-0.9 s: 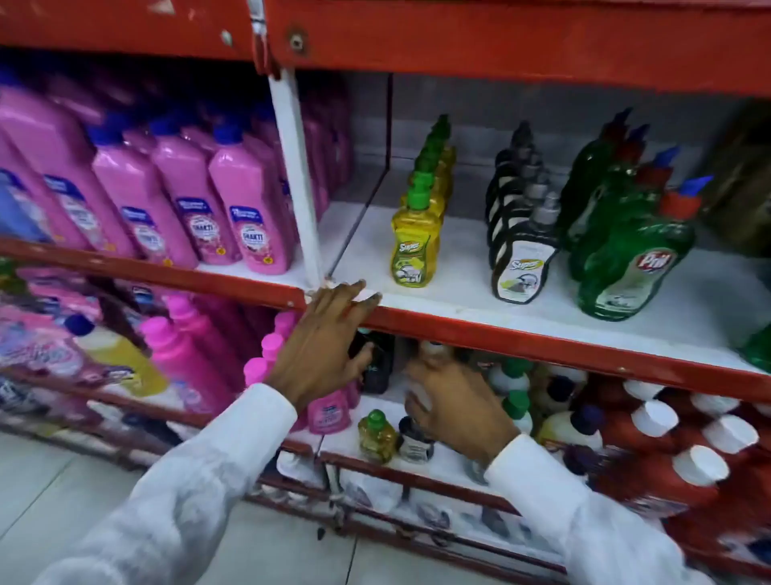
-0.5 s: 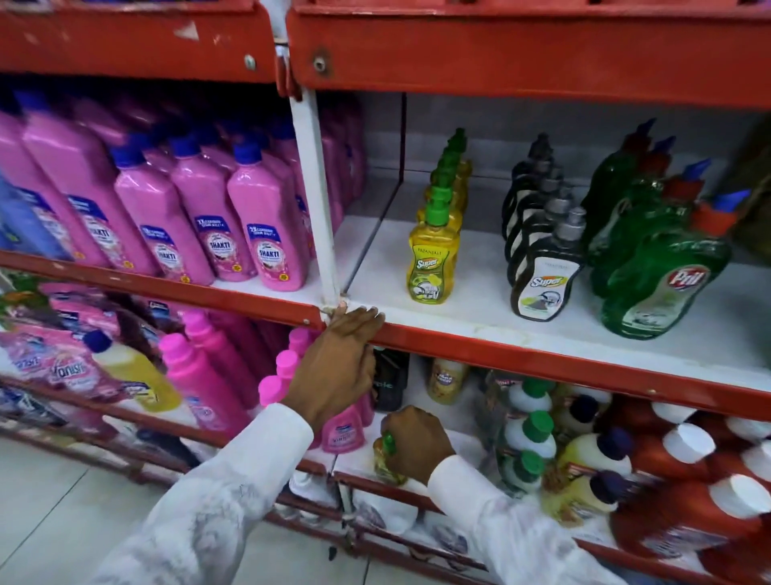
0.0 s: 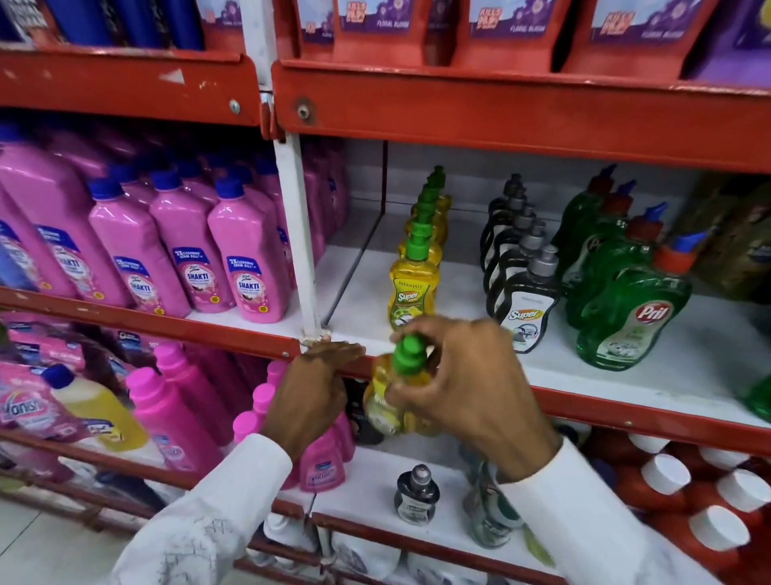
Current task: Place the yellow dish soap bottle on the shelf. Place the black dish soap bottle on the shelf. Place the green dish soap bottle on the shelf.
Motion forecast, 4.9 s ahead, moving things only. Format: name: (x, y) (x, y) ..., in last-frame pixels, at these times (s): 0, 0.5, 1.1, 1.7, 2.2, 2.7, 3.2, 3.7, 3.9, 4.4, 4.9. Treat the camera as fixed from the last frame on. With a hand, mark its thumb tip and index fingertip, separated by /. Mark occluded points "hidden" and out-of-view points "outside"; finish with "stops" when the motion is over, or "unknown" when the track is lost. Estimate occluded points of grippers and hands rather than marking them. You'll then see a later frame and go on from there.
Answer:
yellow dish soap bottle: (395, 391) (411, 313) stops
black dish soap bottle: (416, 496) (416, 496) (416, 496) (421, 490) (556, 347) (525, 331) stops
green Pril dish soap bottle: (760, 398) (760, 398) (760, 398) (760, 398) (760, 398) (760, 398) (760, 398) outside outside (715, 341) (665, 342)
left hand: (326, 383)/(362, 350) (330, 393)/(363, 347) (366, 403)/(378, 348) (370, 415)/(381, 353) (371, 421)/(378, 357) (380, 423)/(379, 358) (542, 432)/(550, 394) (566, 446)/(574, 394) (569, 449)/(578, 396) (556, 456)/(583, 393) (603, 408)/(606, 374)
right hand: (390, 388)/(393, 338) (405, 302)/(403, 264) (448, 384)/(446, 369) (425, 482)/(419, 474) (555, 335)/(555, 280) (526, 312)/(527, 269) (625, 344)/(633, 316) (759, 389)/outside outside (651, 359)/(723, 347) (637, 382)/(687, 342)

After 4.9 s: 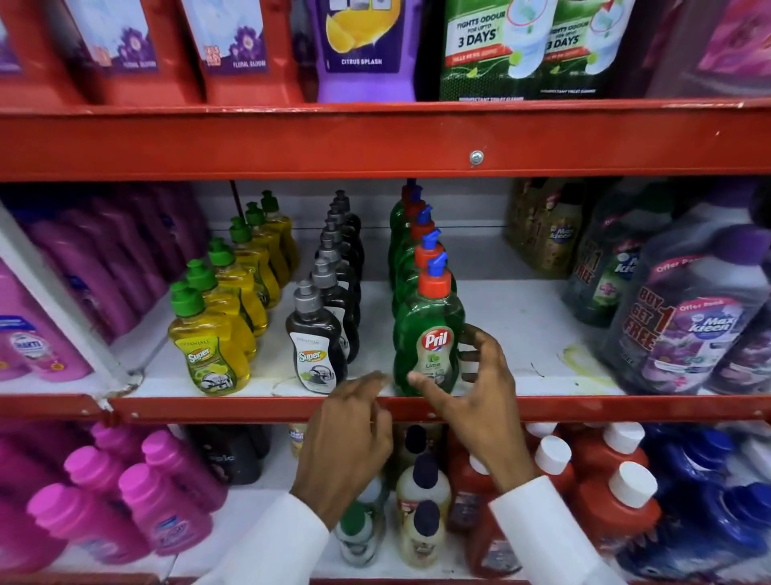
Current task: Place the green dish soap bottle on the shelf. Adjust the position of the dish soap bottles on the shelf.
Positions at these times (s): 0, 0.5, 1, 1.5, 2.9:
left hand: (382, 408)/(391, 373) (410, 383)/(404, 356) (301, 380)/(307, 371) (310, 373)/(302, 345) (192, 380)/(195, 350)
right hand: (411, 377)/(462, 329) (453, 379)/(453, 354) (424, 395)/(419, 376) (342, 374)/(336, 353) (221, 379)/(230, 362)

